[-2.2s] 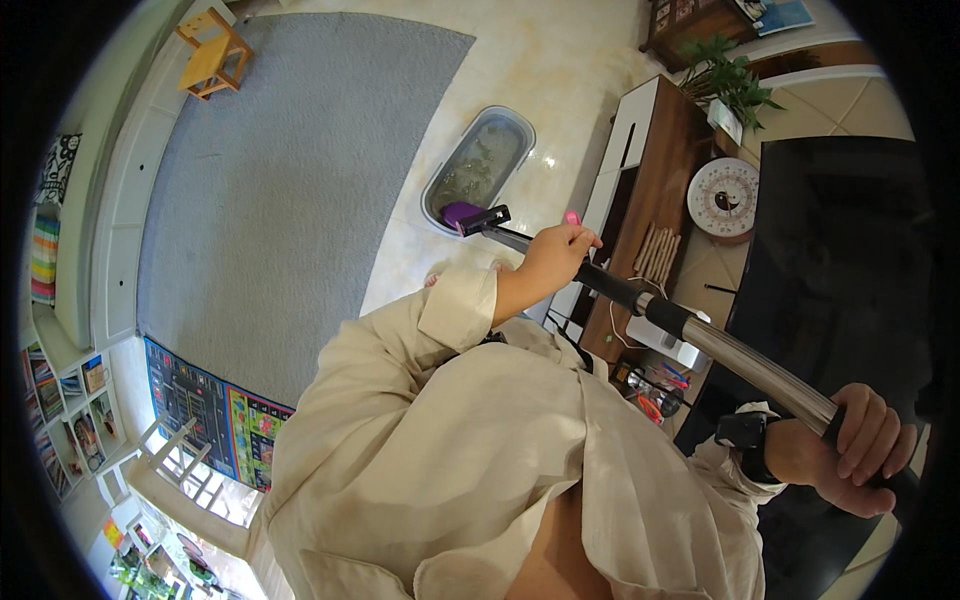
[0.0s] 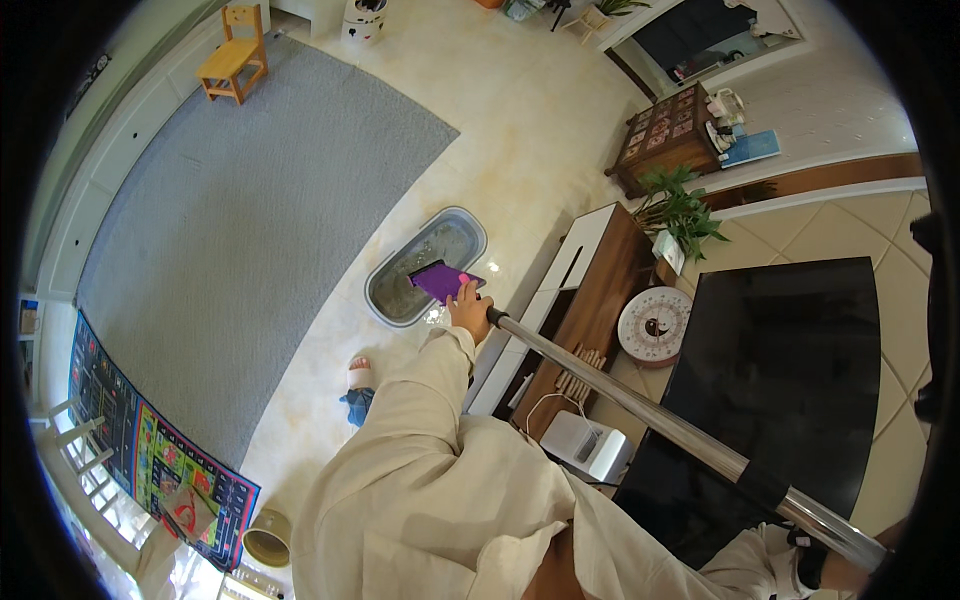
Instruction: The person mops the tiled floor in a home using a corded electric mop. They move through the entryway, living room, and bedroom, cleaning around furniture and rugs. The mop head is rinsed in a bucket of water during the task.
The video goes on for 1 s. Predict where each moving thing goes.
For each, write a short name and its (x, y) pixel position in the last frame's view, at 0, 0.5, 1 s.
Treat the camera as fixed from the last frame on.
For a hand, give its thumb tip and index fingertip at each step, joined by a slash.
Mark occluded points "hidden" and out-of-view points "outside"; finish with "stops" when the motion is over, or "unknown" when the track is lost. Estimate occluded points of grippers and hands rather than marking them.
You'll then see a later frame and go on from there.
flat mop with black and silver handle: (492, 315) (515, 315) (563, 331)
left hand: (490, 315)/(490, 307) (521, 315)/(511, 310) (582, 327)/(572, 322)

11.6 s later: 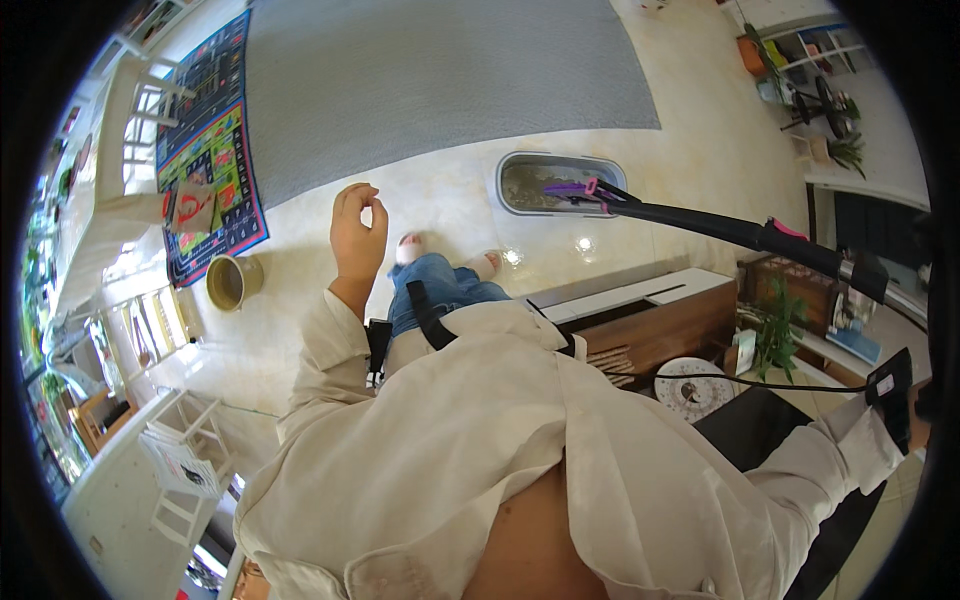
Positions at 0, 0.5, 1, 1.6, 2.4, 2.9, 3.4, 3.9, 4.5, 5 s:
flat mop with black and silver handle: hidden hidden (273, 321) (252, 407) (398, 221) (396, 241) (243, 442) (210, 473) (182, 496) (201, 538)
left hand: (376, 202)/(375, 192) (385, 252)/(382, 244) (303, 297)/(340, 313) (285, 346)/(289, 343) (464, 182)/(466, 187) (465, 172)/(473, 179) (261, 346)/(268, 345) (218, 416)/(221, 417) (193, 458)/(196, 458) (204, 502)/(204, 503)

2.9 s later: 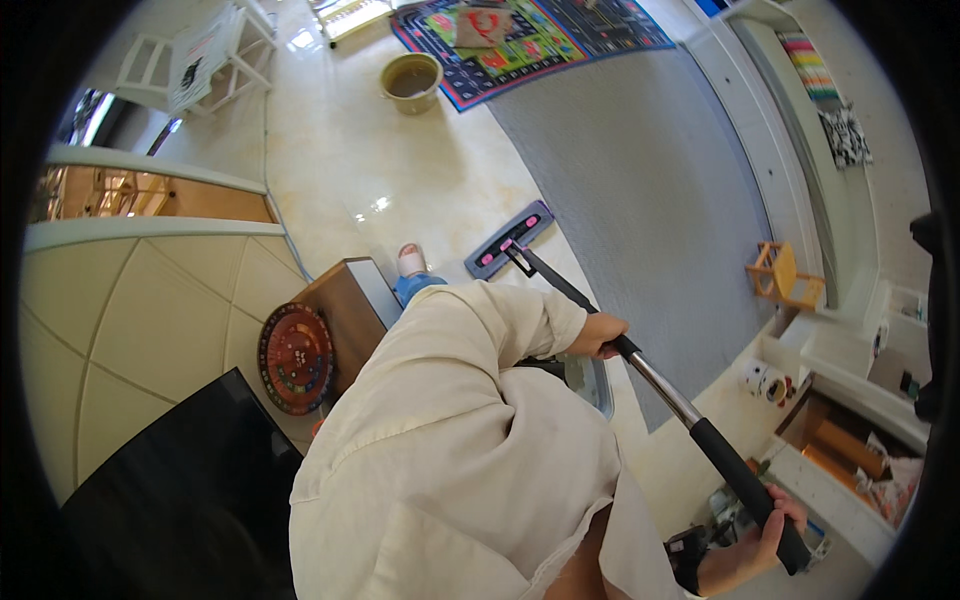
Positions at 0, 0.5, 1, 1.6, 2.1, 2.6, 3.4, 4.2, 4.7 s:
flat mop with black and silver handle: (585, 306) (312, 158) (225, 101) (184, 65) (131, 101) (102, 121) (81, 142) (74, 140) hidden
left hand: (626, 331)/(622, 338) (411, 155)/(412, 164) (285, 98)/(285, 102) (224, 72)/(224, 75) (168, 95)/(168, 94) (133, 113)/(131, 114) (107, 129)/(106, 132) (103, 120)/(102, 122) (107, 97)/(107, 99)
right hand: (778, 512)/(779, 505) (323, 117)/(375, 43) (273, 43)/(260, 30) outside (135, 47)/(131, 49) unknown

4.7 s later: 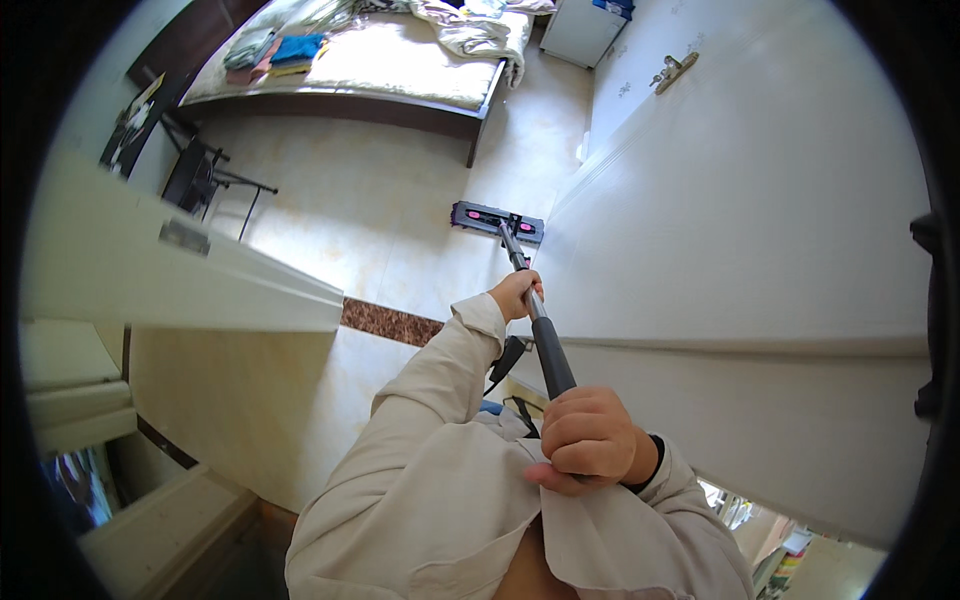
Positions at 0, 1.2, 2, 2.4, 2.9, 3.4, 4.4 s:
flat mop with black and silver handle: (519, 261) (566, 54) (569, 16) (556, 17) (563, 38) (555, 88) (490, 200)
left hand: (540, 279)/(535, 279) (569, 93)/(567, 93) (567, 45)/(566, 46) (556, 48)/(555, 51) (571, 78)/(569, 81) (570, 137)/(567, 142) (540, 231)/(535, 237)
right hand: (526, 466)/(569, 459) (594, 44)/(601, 42) (583, 5)/(591, 6) (582, 12)/(588, 11) (630, 27)/(630, 28) (647, 88)/(649, 87) (728, 255)/(736, 262)

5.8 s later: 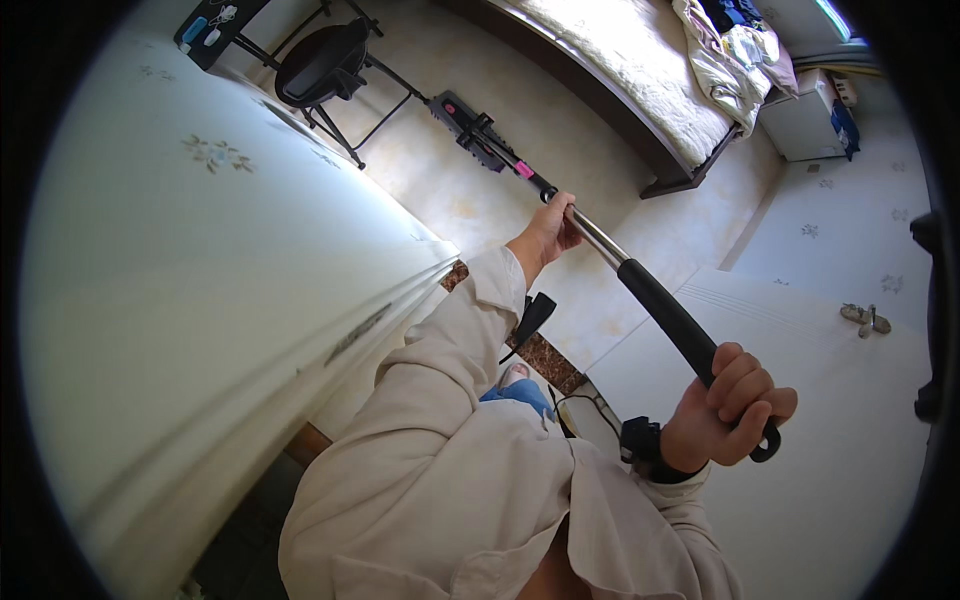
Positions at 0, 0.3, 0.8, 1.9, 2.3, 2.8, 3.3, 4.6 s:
flat mop with black and silver handle: (540, 184) (583, 334) (661, 445) outside outside outside outside outside
left hand: (569, 194)/(567, 207) (605, 307)/(604, 330) (679, 404)/(671, 423) (545, 33)/(548, 39) outside outside outside (601, 5)/(592, 11)
right hand: (767, 404)/(755, 404) (725, 570)/(743, 567) outside (659, 44)/(662, 32) outside outside outside unknown

